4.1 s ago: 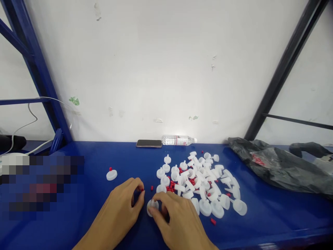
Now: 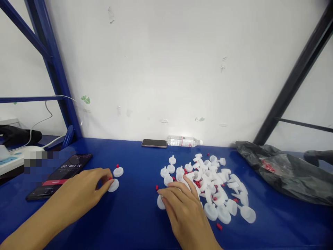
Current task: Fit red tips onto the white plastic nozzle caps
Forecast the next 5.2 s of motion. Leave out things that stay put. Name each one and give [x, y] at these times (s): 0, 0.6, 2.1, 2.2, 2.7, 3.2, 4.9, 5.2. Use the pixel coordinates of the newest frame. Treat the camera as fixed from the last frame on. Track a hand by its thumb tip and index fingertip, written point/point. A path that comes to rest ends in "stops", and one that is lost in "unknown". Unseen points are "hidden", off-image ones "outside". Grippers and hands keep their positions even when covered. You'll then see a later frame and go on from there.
white nozzle cap: [113, 185] [120, 177] stops
white nozzle cap: [161, 202] [163, 201] [166, 212] [165, 212] [167, 206] [167, 206] [117, 185] [117, 174]
small red tip: [111, 178] [118, 171] stops
small red tip: [157, 187] hidden hidden hidden hidden [160, 196] hidden [115, 169]
left hand: [114, 177]/[110, 185] [149, 192]/[161, 184] [158, 194]/[163, 197] [158, 191]/[161, 195] [162, 193]/[161, 192] [160, 194]/[162, 197] [115, 175]/[118, 178] [118, 171]/[120, 165]
right hand: [167, 197]/[156, 195] [162, 205]/[159, 191] [162, 217]/[158, 207] [161, 217]/[157, 207] [161, 210]/[162, 195] [162, 212]/[161, 192] [161, 219]/[156, 194] [161, 220]/[153, 202]

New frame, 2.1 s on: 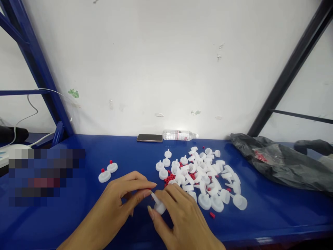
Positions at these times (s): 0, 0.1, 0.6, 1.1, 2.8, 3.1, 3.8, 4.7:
white nozzle cap: [159, 206] [158, 206] [160, 200] [160, 199] [109, 181] [109, 170] stops
white nozzle cap: [163, 174] [163, 174] [163, 174] [163, 174] [163, 174] [163, 174] [160, 169] [183, 191]
small red tip: hidden hidden hidden [152, 190] hidden [106, 165] stops
left hand: [151, 188]/[156, 191] [151, 185]/[155, 189] [155, 187]/[155, 186] [153, 188]/[156, 191] [107, 172]/[111, 174] [111, 168]/[113, 161] [158, 162]/[158, 168] [165, 190]/[165, 190]
right hand: [155, 210]/[151, 201] [155, 211]/[151, 200] [154, 204]/[156, 189] [155, 206]/[155, 186] [155, 212]/[149, 188] [154, 214]/[147, 196] [152, 219]/[146, 220] [175, 196]/[179, 167]

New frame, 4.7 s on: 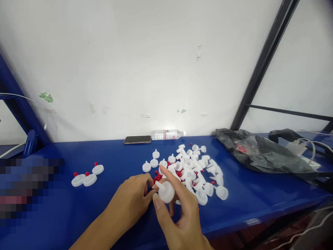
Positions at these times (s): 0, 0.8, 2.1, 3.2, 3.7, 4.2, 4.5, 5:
white nozzle cap: [166, 192] [165, 191] [143, 204] [129, 202] [105, 195] [86, 189] [77, 186] [77, 186]
small red tip: hidden [149, 188] [129, 202] [117, 196] [97, 189] [81, 183] [74, 180] [74, 180]
left hand: [152, 192]/[152, 192] [144, 189]/[148, 192] [133, 197]/[139, 206] [123, 196]/[124, 204] unknown
right hand: [157, 198]/[161, 168] [157, 198]/[155, 180] [140, 217]/[144, 196] [140, 203]/[136, 194] [140, 211]/[134, 204] [162, 191]/[158, 186] [165, 183]/[164, 179] [161, 183]/[160, 180]

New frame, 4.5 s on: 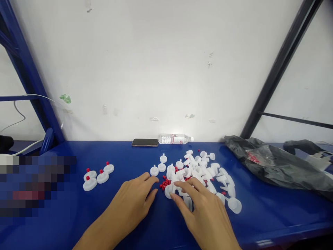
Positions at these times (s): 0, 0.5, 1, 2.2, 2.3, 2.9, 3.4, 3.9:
white nozzle cap: [170, 191] [170, 191] [159, 204] [155, 217] [156, 216] [158, 214] [158, 212] [163, 202]
left hand: [152, 188]/[158, 186] [156, 186]/[158, 190] [138, 185]/[143, 184] [152, 202]/[155, 200] [152, 202]/[156, 201] [157, 205]/[161, 207] [157, 201]/[158, 207] [154, 196]/[156, 192]
right hand: [175, 189]/[173, 184] [169, 189]/[168, 185] [162, 198]/[160, 202] [149, 223]/[157, 188] [150, 222]/[158, 189] [151, 222]/[171, 215] [150, 217]/[172, 215] [155, 215]/[160, 194]

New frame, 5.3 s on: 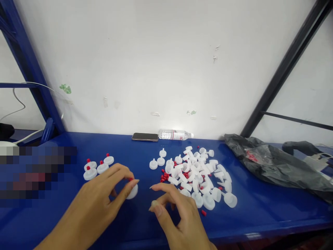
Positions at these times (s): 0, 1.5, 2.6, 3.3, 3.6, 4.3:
white nozzle cap with red tip: [109, 160] [113, 157] hidden [118, 142] stops
white nozzle cap: [102, 168] [105, 163] hidden [110, 146] stops
white nozzle cap: [132, 190] hidden hidden [108, 142] stops
white nozzle cap: [153, 165] [153, 165] [153, 165] [157, 176] [170, 187] [175, 182]
left hand: [135, 182]/[133, 183] [114, 162]/[108, 152] [127, 141]/[127, 139] [159, 163]/[154, 169] [173, 174]/[168, 181] [159, 181]/[159, 183]
right hand: [153, 204]/[150, 189] [151, 210]/[147, 220] [149, 212]/[145, 222] [161, 196]/[164, 175] [164, 193]/[165, 179] [170, 192]/[173, 174]

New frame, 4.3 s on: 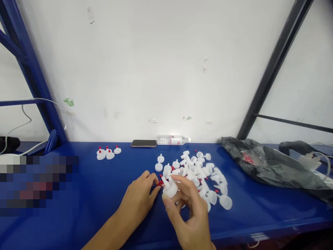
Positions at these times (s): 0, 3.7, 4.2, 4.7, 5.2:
white nozzle cap: [170, 188] hidden hidden [97, 167] [97, 167]
small red tip: [159, 183] hidden hidden [96, 162] [96, 162]

